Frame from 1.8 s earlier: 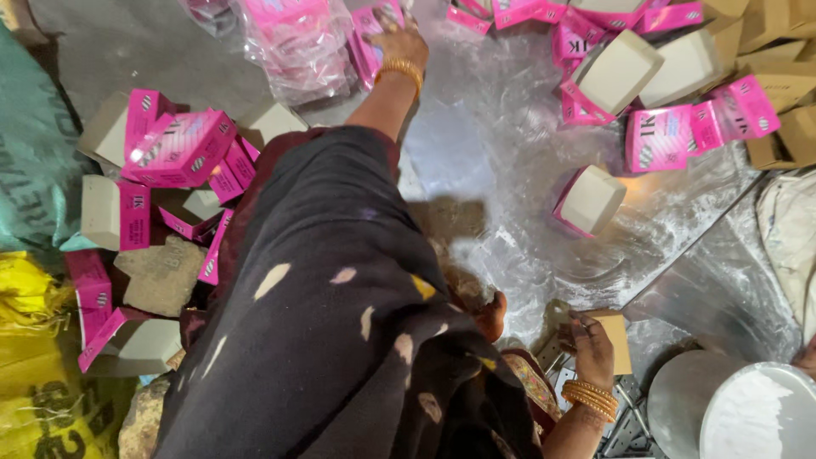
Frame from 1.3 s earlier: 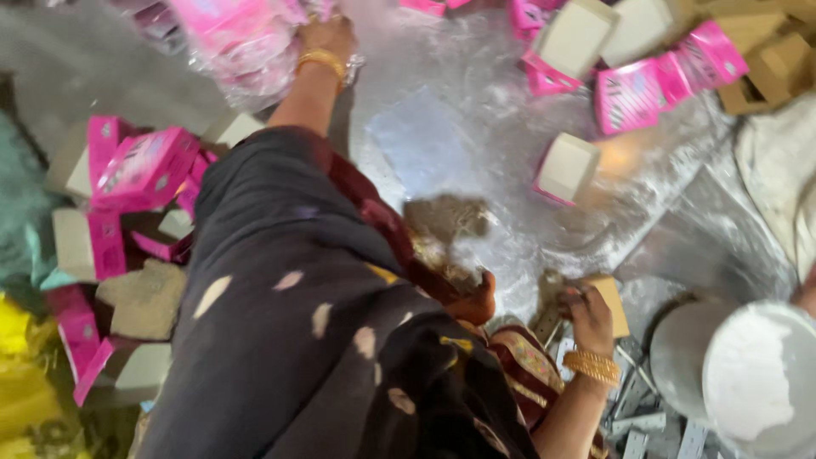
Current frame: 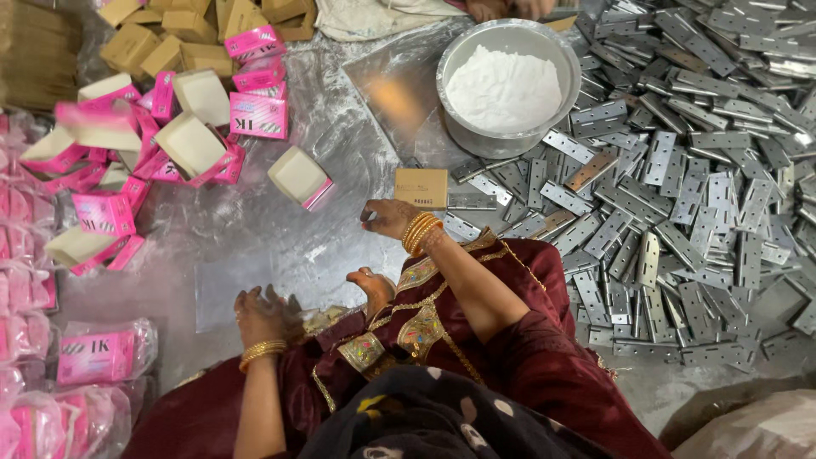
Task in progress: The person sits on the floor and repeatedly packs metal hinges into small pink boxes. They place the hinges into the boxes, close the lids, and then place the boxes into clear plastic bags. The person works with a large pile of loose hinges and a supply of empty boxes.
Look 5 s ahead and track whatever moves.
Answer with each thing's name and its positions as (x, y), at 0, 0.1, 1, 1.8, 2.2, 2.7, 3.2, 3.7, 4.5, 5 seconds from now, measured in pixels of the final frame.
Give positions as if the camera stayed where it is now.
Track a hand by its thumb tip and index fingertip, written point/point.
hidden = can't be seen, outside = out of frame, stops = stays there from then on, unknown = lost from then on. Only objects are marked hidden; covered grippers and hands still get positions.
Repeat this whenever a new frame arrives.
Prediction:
left hand: (278, 298)/(257, 292) (284, 295)/(262, 288) (276, 294)/(255, 287) (279, 298)/(263, 292) (282, 297)/(266, 290) (283, 298)/(268, 291) (272, 295)/(260, 289) (270, 306)/(254, 301) stops
right hand: (364, 227)/(367, 221) (365, 227)/(367, 221) (362, 234)/(367, 228) (361, 235)/(365, 229) (361, 235)/(367, 228) (362, 235)/(367, 228) (364, 237)/(363, 228) (369, 244)/(363, 242) (377, 245)/(370, 242) (369, 243)/(366, 238)

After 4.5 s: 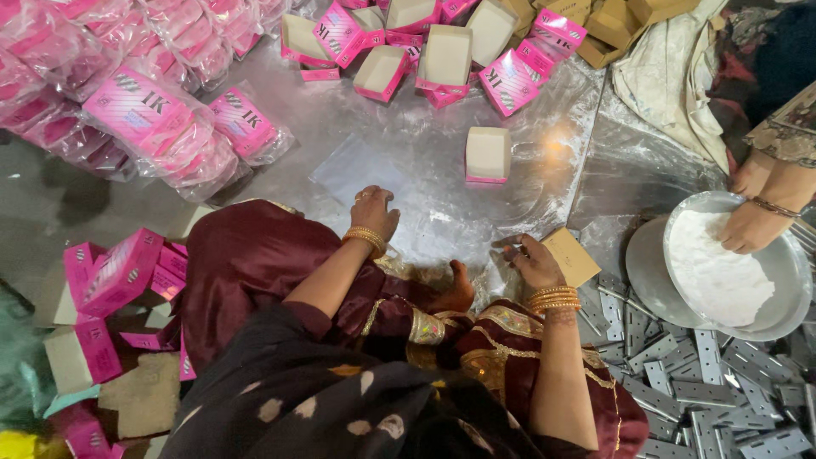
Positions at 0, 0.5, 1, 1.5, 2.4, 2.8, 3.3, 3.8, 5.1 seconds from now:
left hand: (396, 212)/(390, 199) (399, 211)/(393, 196) (402, 210)/(399, 197) (409, 207)/(406, 192) (407, 212)/(404, 198) (408, 215)/(406, 201) (409, 214)/(407, 201) (412, 215)/(410, 201) (429, 221)/(433, 209)
right hand: (512, 254)/(509, 247) (512, 247)/(512, 241) (516, 248)/(514, 240) (519, 237)/(523, 236) (515, 240)/(520, 240) (514, 249)/(518, 246) (516, 251)/(518, 247) (516, 251)/(520, 248) (524, 257)/(523, 249)

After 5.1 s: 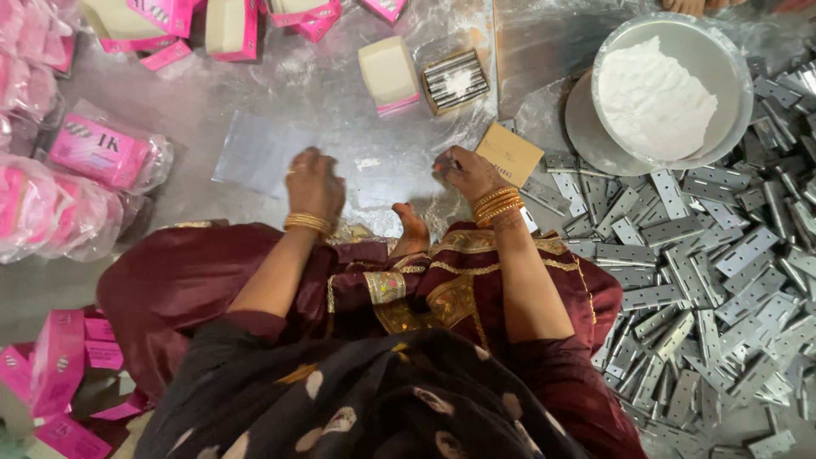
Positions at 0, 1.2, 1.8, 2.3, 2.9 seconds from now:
pink box lid: (389, 75) (524, 86) (476, 115) (388, 163) (339, 164)
small cardboard tray of hinges: (454, 82) (474, 61) (390, 146) (361, 157) (336, 155)
left hand: (336, 177)/(334, 163) (465, 101)/(450, 33) (373, 193)/(365, 146) (340, 155)/(338, 135) (322, 146)/(329, 131)
right hand: (444, 171)/(440, 163) (523, 91)/(528, 84) (459, 126)/(506, 93) (406, 193)/(426, 127) (356, 185)/(356, 118)

